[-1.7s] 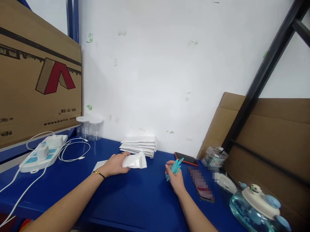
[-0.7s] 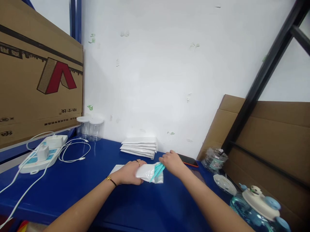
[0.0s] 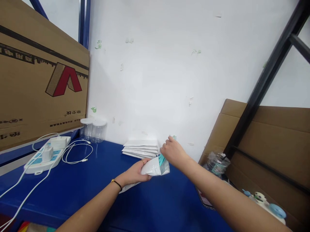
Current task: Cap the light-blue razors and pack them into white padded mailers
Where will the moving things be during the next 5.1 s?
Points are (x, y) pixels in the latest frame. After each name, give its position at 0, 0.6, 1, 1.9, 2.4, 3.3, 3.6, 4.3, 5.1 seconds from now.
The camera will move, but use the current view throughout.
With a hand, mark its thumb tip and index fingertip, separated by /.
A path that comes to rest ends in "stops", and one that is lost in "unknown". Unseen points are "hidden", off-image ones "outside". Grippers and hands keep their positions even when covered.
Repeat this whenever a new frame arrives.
white padded mailer: (148, 171) (149, 173) (145, 170) (146, 165) (147, 175) (176, 160) (176, 159) stops
bunch of light-blue razors: (163, 157) (161, 157) (159, 151) hidden hidden hidden hidden hidden hidden
white padded mailer: (141, 143) (141, 143) (141, 143) (141, 143) (141, 143) (141, 143) (141, 143) (140, 144) (148, 163)
left hand: (150, 179)/(155, 163) (159, 176)/(155, 152) (154, 169)/(153, 151) (141, 160)/(153, 149) (153, 154)/(153, 152) (138, 157)/(137, 157) (138, 158)/(138, 158) (138, 154)/(140, 152) (145, 150)/(137, 140)
right hand: (166, 152)/(166, 154) (160, 147)/(161, 150) (161, 143)/(158, 147) (162, 149)/(157, 146) (158, 155)/(156, 150) (188, 157)/(190, 156) unknown

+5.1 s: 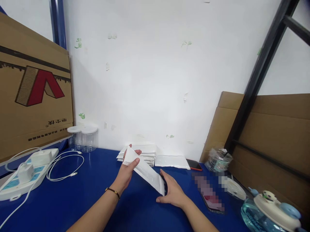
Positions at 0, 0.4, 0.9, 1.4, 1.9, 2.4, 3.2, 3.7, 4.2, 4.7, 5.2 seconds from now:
white padded mailer: (144, 171) (141, 166) (134, 159) (128, 146) (99, 170) (102, 168) stops
left hand: (138, 158)/(131, 146) (136, 150)/(129, 138) (132, 142)/(125, 129) (131, 132)/(123, 115) (117, 189)/(131, 163) (154, 200)/(154, 174) (149, 179)/(148, 181) (149, 178)/(149, 176) (147, 179)/(147, 180) stops
right hand: (159, 203)/(162, 170) (158, 195)/(158, 175) (158, 195)/(156, 179) (158, 193)/(156, 179) (158, 194)/(156, 180) (164, 201)/(164, 172) (158, 181)/(158, 182) (167, 180)/(168, 178) (166, 182)/(165, 182) (163, 180)/(161, 179) (165, 180)/(164, 182)

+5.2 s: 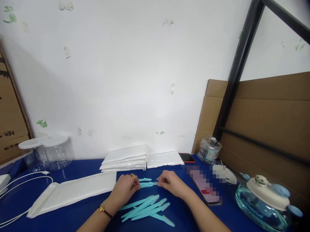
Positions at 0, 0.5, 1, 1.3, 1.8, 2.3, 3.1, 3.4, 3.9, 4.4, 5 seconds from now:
left hand: (140, 187)/(139, 188) (145, 201)/(143, 198) (140, 199)/(139, 192) (141, 198)/(139, 197) (142, 199)/(140, 194) (140, 190)/(138, 191) (140, 197)/(139, 191) (143, 198)/(142, 198) (140, 195)/(139, 188) (142, 194)/(140, 196) (151, 221)/(150, 212)
right hand: (159, 185)/(159, 187) (155, 199)/(157, 196) (163, 185)/(162, 187) (153, 195)/(154, 196) (157, 198)/(157, 193) (159, 191)/(160, 190) (163, 203)/(163, 196) (160, 201)/(161, 197) (167, 210)/(166, 201) (163, 198)/(164, 196) (165, 202)/(166, 200)

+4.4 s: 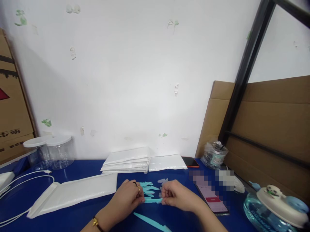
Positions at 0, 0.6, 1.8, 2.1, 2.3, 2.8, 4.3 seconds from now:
light-blue razor: (152, 222) (158, 225) (142, 186) (141, 185) (142, 185) (142, 190) (143, 222)
clear razor cap: hidden hidden (162, 191) (164, 179) (161, 181) (151, 189) (156, 221)
left hand: (143, 199)/(141, 201) (152, 229)/(151, 219) (141, 188)/(139, 192) (141, 186)/(141, 192) (141, 187)/(141, 193) (142, 193)/(143, 198) (141, 203)/(141, 202)
right hand: (165, 204)/(166, 202) (167, 208)/(168, 206) (164, 195)/(164, 196) (164, 179)/(163, 179) (163, 179)/(163, 180) (157, 185)/(157, 188) (159, 200)/(156, 201)

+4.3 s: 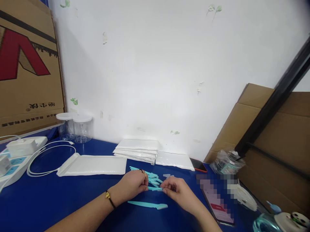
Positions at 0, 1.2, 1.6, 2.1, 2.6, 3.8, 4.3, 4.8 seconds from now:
light-blue razor: (150, 188) (147, 200) stops
light-blue razor: hidden hidden (148, 178) (148, 193) (148, 197) stops
light-blue razor: hidden hidden hidden hidden (147, 177) (147, 193) stops
left hand: (147, 189)/(146, 188) (146, 176)/(146, 178) (147, 178)/(147, 179) (148, 190)/(148, 186) (146, 177)/(144, 180) (142, 183)/(141, 181) (146, 181)/(144, 183) (148, 181)/(145, 182)
right hand: (164, 191)/(162, 191) (168, 181)/(167, 184) (166, 182)/(165, 186) (167, 189)/(164, 191) (174, 185)/(171, 187) (171, 183)/(166, 180) (171, 185)/(170, 185) (168, 186)/(166, 185)

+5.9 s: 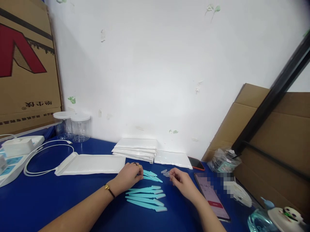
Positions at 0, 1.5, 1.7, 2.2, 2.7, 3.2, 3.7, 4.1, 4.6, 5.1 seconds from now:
light-blue razor: (145, 176) (151, 191) (151, 191) (151, 191) (151, 191) (151, 191) hidden hidden hidden hidden
light-blue razor: hidden (146, 172) (146, 172) (148, 171) (151, 173) (152, 186) hidden hidden hidden hidden
clear razor cap: hidden hidden (167, 170) (167, 170) (167, 170) (167, 170) (169, 180) (161, 182) stops
clear razor cap: hidden hidden (163, 169) (163, 169) (163, 169) (163, 169) (163, 169) (163, 169) (164, 171) (159, 177)
left hand: (142, 177)/(141, 178) (139, 172)/(140, 171) (140, 170)/(140, 172) (144, 169)/(143, 173) (146, 169)/(144, 174) (148, 178)/(146, 181) (142, 179)/(143, 180) (144, 178)/(144, 179) (143, 172)/(144, 170) (143, 173)/(144, 175)
right hand: (171, 177)/(169, 178) (171, 177)/(169, 175) (169, 178)/(168, 179) (166, 174)/(166, 176) (166, 176)/(166, 178) (172, 172)/(169, 172) (170, 182)/(171, 181) (164, 185)/(163, 185) (168, 173)/(162, 169) (162, 179)/(162, 179)

